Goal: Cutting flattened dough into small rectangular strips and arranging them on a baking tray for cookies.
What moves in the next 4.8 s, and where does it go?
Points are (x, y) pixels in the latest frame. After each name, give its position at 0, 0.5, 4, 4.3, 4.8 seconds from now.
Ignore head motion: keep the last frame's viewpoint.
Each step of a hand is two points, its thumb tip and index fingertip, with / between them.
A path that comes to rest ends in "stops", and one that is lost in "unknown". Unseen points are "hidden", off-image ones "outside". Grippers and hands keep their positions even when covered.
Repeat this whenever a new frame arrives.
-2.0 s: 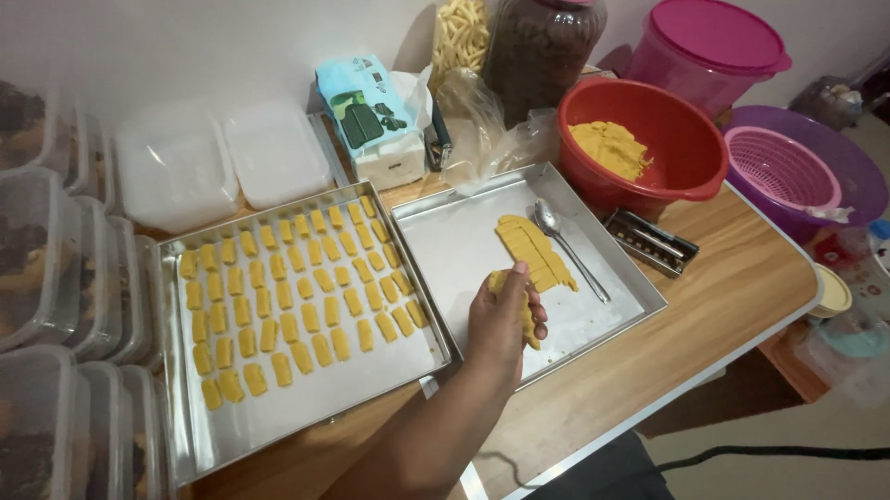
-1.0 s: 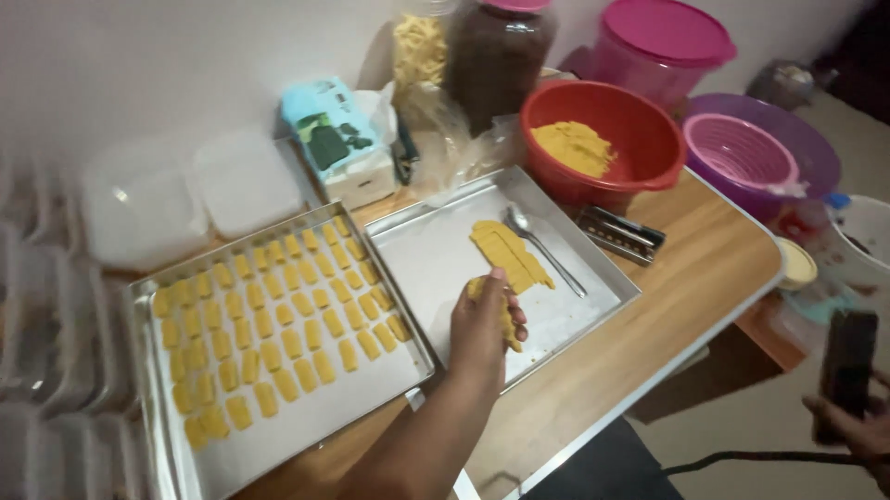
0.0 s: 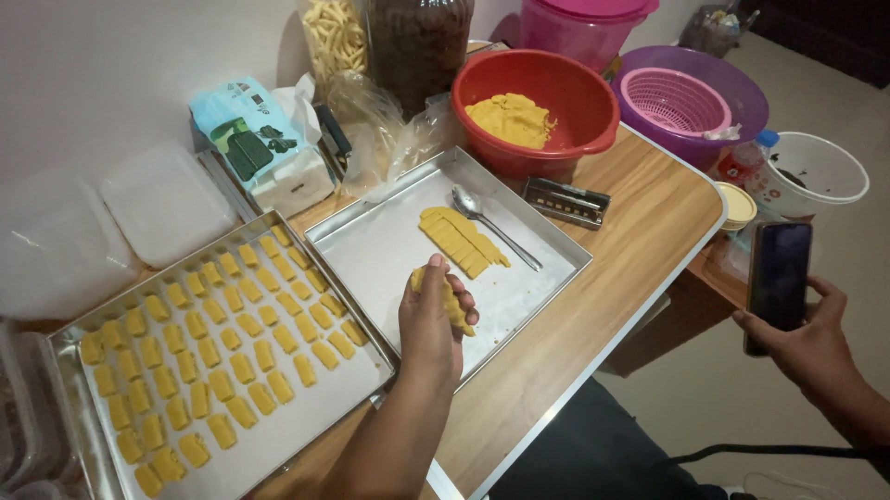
lump of yellow dough: (446, 300) (447, 301) (437, 288) (425, 286) (429, 285)
left hand: (437, 258)/(446, 271) (437, 259)/(445, 272) (376, 268)/(432, 256) (402, 255)/(408, 247) (421, 271)/(416, 249)
right hand: (737, 316)/(811, 280) (737, 314)/(810, 280) (760, 355)/(760, 346) (678, 313)/(673, 303) (504, 214)/(501, 214)

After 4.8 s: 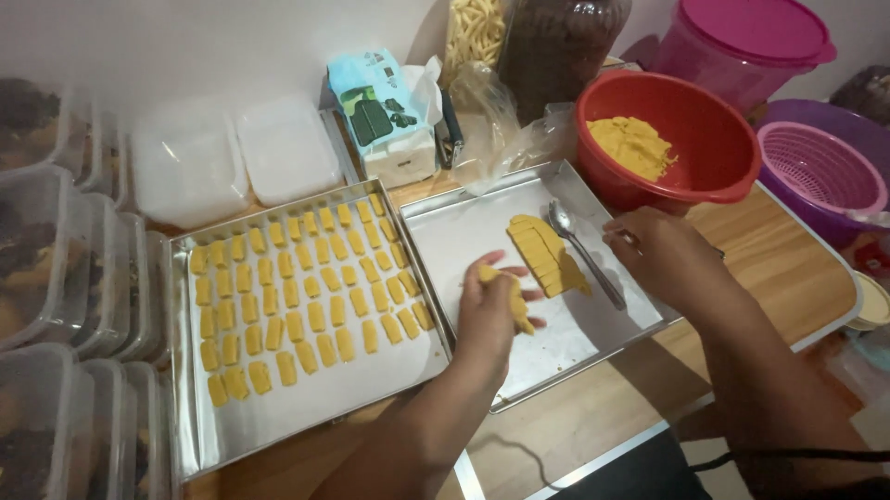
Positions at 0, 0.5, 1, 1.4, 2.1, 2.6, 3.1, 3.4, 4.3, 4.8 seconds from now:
lump of yellow dough: (512, 297) (570, 326) hidden hidden hidden hidden hidden hidden hidden hidden
metal spoon: (583, 253) (586, 243) (588, 195) (582, 158) (567, 185) stops
left hand: (509, 282)/(508, 258) (574, 346)/(579, 329) (536, 343)/(537, 319) (549, 370)/(558, 353) (554, 367)/(560, 349) (554, 367)/(559, 352) stops
right hand: (609, 246)/(604, 245) (597, 257)/(598, 268) (592, 220)/(594, 220) (572, 162)/(570, 160) (572, 172)/(559, 181) (569, 174)/(556, 181) (553, 193)/(554, 182) (554, 192)/(556, 185) (555, 187)/(547, 191) (566, 177)/(562, 167)

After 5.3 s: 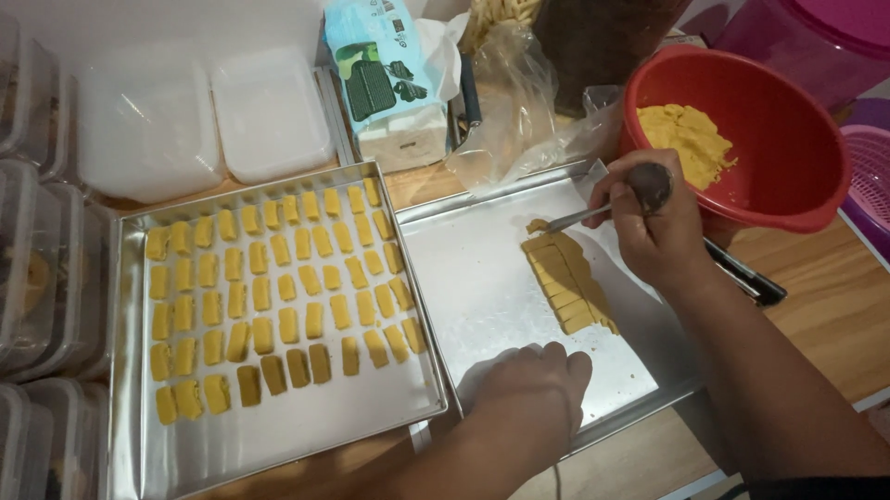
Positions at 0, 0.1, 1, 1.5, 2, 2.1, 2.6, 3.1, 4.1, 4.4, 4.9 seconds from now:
metal spoon: (608, 206) (607, 206) (603, 220) (607, 230) (611, 244) (611, 246) (614, 253) (614, 252) (622, 260) (616, 255) (620, 252)
right hand: (615, 180)/(604, 177) (614, 179)/(605, 175) (610, 195)/(601, 184) (612, 203)/(603, 199) (617, 213)/(603, 210) (617, 215)/(604, 214) (614, 225)/(601, 223) (603, 211)/(595, 210) (616, 226)/(600, 227) (606, 222)/(594, 217) (614, 220)/(599, 214)

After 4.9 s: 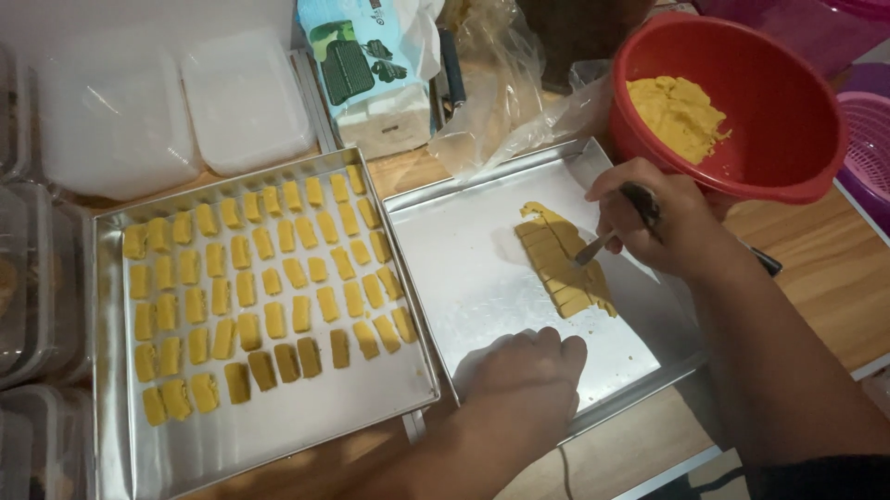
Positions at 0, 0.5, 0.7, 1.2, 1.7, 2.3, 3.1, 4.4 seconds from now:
metal spoon: (612, 232) (614, 237) (607, 233) (604, 231) (604, 229) (605, 220) (595, 215) (597, 208)
right hand: (604, 199)/(589, 194) (609, 203)/(595, 203) (597, 205)/(581, 203) (598, 200)/(587, 194) (596, 200)/(584, 194) (597, 193)/(589, 179) (589, 190)/(577, 171) (597, 180)/(590, 166)

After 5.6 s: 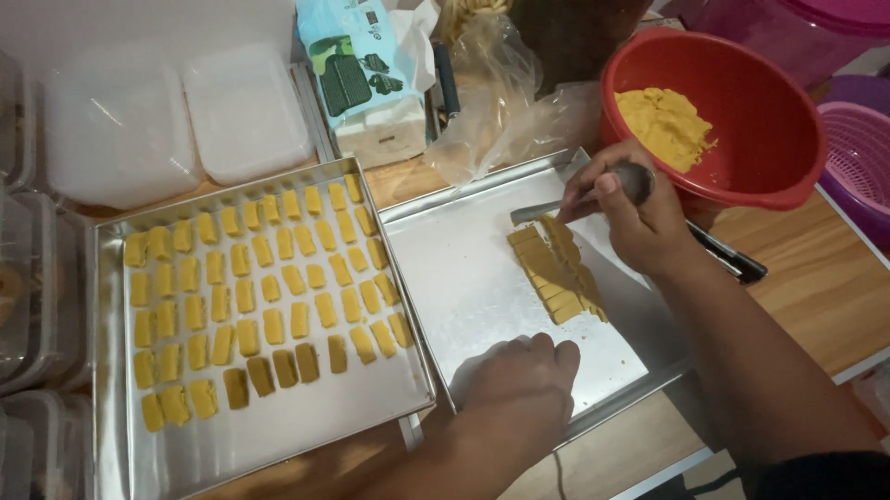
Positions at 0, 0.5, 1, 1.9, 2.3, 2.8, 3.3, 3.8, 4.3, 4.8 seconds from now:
metal spoon: (578, 200) (575, 200) (596, 193) (606, 244) (606, 251) (609, 256) (609, 251) (609, 262) (524, 246) (499, 271)
ragged strip of yellow dough trimmings: (574, 261) (574, 260) (574, 261) (571, 254) (573, 255) (573, 255) (572, 255) (573, 254) (585, 282) (585, 282)
left hand: (539, 399)/(549, 378) (538, 399)/(549, 381) (539, 399)/(549, 377) (540, 399)/(550, 380) (540, 396)/(550, 380) (540, 396)/(549, 379) (541, 397)/(549, 380) (540, 398)/(550, 380) (549, 399)/(559, 374) (554, 404)/(564, 363)
right hand: (600, 173)/(584, 178) (587, 167)/(580, 179) (614, 156)/(608, 173) (613, 213)/(598, 230) (607, 229)/(604, 242) (602, 235)/(604, 243) (620, 238)/(611, 241) (604, 250)/(603, 251) (559, 253)/(603, 240) (514, 326)/(549, 304)

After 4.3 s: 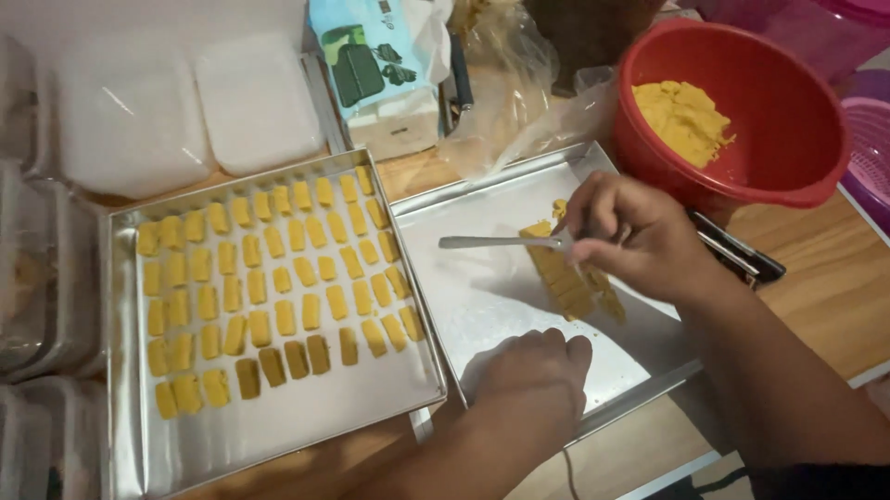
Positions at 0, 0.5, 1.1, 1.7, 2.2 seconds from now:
metal spoon: (535, 242) (510, 267) (479, 274) stops
ragged strip of yellow dough trimmings: (598, 279) (598, 279) (584, 256) (591, 268) (593, 274)
right hand: (572, 250)/(618, 237) (525, 322)/(561, 300) (583, 226)/(552, 216) (591, 226)/(543, 223) (600, 245)/(551, 243)

